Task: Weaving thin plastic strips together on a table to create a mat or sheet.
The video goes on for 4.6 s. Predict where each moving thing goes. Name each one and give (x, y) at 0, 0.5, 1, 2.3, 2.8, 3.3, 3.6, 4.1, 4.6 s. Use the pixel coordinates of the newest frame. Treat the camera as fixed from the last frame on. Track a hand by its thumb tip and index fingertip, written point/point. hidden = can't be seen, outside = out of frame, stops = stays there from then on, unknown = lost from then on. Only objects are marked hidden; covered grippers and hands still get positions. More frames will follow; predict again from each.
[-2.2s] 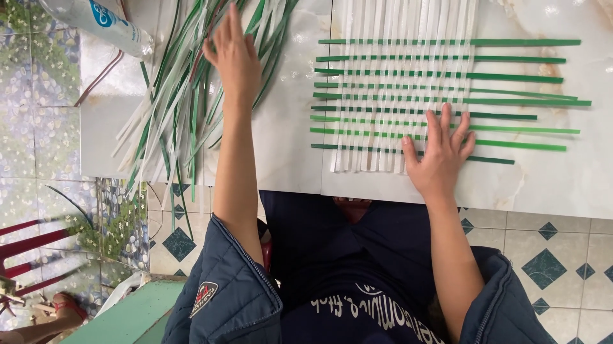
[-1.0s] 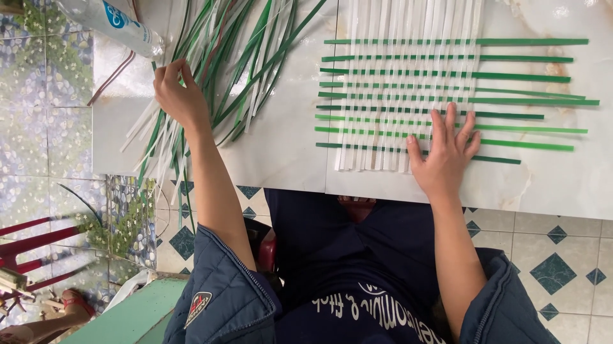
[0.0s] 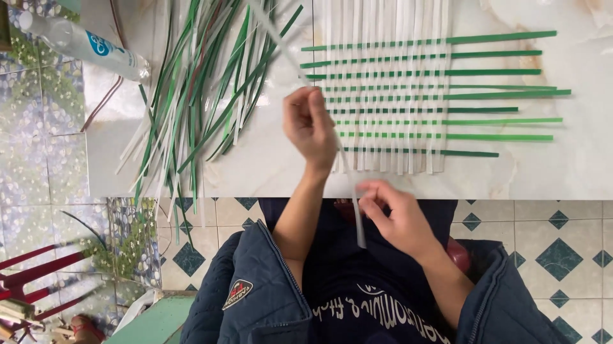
translucent white plastic strip: (308, 88) (481, 90) (461, 85) (451, 71) (456, 59) (408, 63) (406, 62) (407, 61) (403, 64)
left hand: (314, 95)/(317, 90) (433, 140)/(431, 111) (442, 151)/(439, 112) (437, 150)/(437, 113) (365, 121)/(351, 97) (337, 121)/(319, 90) (337, 122)/(324, 87) (340, 120)/(314, 85) (338, 121)/(317, 89)
right hand: (359, 204)/(355, 190) (469, 157)/(458, 172) (463, 148)/(454, 152) (455, 144)/(453, 144) stops

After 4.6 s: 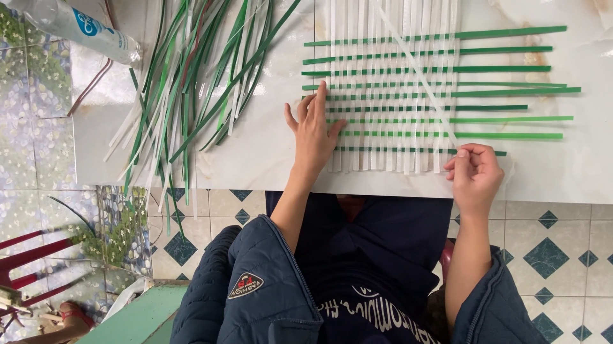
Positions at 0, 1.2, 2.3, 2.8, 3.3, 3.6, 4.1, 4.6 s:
translucent white plastic strip: (413, 63) (412, 63) (421, 171) (468, 195) (487, 214) (550, 219) (568, 228) (566, 231)
left hand: (342, 120)/(322, 85) (342, 121)/(332, 87) (346, 159)/(378, 166) (371, 173)/(397, 185) (381, 175)/(408, 185) (415, 171)/(419, 158) (443, 160)/(453, 134) (441, 160)/(449, 128)
right hand: (464, 151)/(460, 151) (464, 151)/(459, 152) (511, 178)/(513, 174) (454, 193)/(460, 179) (442, 204)/(443, 210) (525, 201)/(521, 204) (546, 205)/(543, 220) (549, 206)/(546, 232)

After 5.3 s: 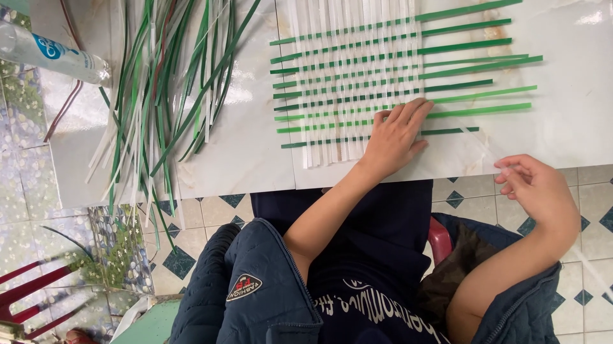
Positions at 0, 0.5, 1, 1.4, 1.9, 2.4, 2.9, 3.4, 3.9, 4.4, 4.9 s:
translucent white plastic strip: (541, 210) (547, 197) (569, 175) (552, 186) (538, 186) (508, 193) (515, 186) (511, 175) (504, 177) (502, 176) (502, 172)
left hand: (424, 141)/(430, 104) (425, 141)/(436, 102) (425, 142)/(435, 102) (423, 141)/(435, 101) (424, 141)/(435, 102) (428, 136)/(436, 101) (429, 92)/(444, 68) (428, 93)/(444, 67) (429, 90)/(443, 67) (419, 68)/(442, 55) (414, 71)/(440, 61)
right hand: (509, 171)/(496, 168) (521, 167)/(510, 164) (541, 161)/(532, 156) (526, 161)/(518, 156) (521, 158)/(513, 162) (486, 155)/(481, 159) (491, 153)/(487, 157) (493, 146)/(488, 151) (487, 144)/(484, 148) (486, 144)/(482, 149) (493, 145)/(481, 144)

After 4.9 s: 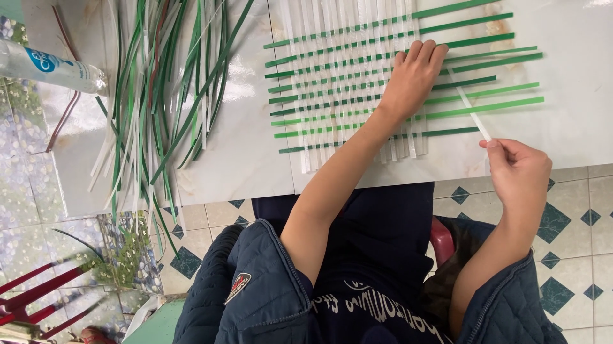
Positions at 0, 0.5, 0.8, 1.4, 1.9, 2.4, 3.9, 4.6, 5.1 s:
translucent white plastic strip: (504, 172) (501, 165) (503, 162) (494, 155) (492, 146) (487, 137) (469, 105) (455, 91) (448, 87)
left hand: (411, 68)/(438, 56) (420, 65)/(444, 48) (426, 65)/(453, 39) (433, 56)/(445, 35) (429, 57)/(442, 31) (431, 56)/(440, 26) (424, 41)/outside (425, 40)/(430, 3) (425, 40)/(430, 2)
right hand: (494, 144)/(481, 142) (492, 136)/(484, 129) (494, 132)/(493, 125) (478, 144)/(498, 121) (491, 146)/(490, 137) (482, 136)/(487, 127) (488, 158)/(488, 150) (460, 162)/(466, 150) (455, 156)/(460, 152)

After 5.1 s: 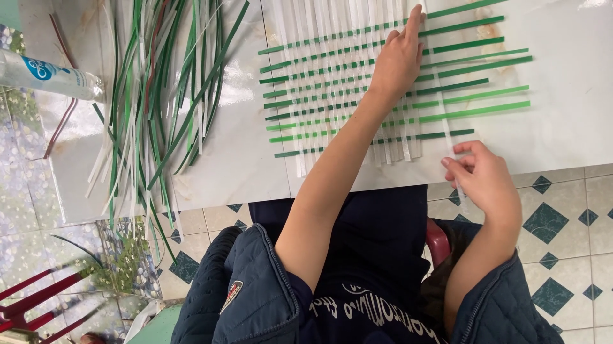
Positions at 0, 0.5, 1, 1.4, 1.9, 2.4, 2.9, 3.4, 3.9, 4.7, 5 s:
translucent white plastic strip: (439, 91) (432, 90) (428, 88) (424, 88) (424, 79) (427, 69) (428, 67) (427, 63) (428, 61) (427, 59) (422, 60)
left hand: (416, 44)/(419, 8) (414, 45)/(423, 4) (408, 51)/(418, 8) (410, 48)/(411, 6) (420, 71)/(408, 42) (422, 72)/(409, 42) (420, 72)/(408, 42) (421, 71)/(408, 42) (420, 71)/(408, 41) (431, 71)/(408, 48) (427, 71)/(409, 43)
right hand: (446, 159)/(451, 155) (440, 146)/(437, 154) (434, 144)/(433, 156) (429, 149)/(431, 161) (438, 162)/(438, 171) (433, 164)/(443, 150) (443, 145)/(452, 131) (443, 154)/(442, 149) (441, 146)/(440, 141) (439, 149)/(438, 144) (437, 150)/(437, 143)

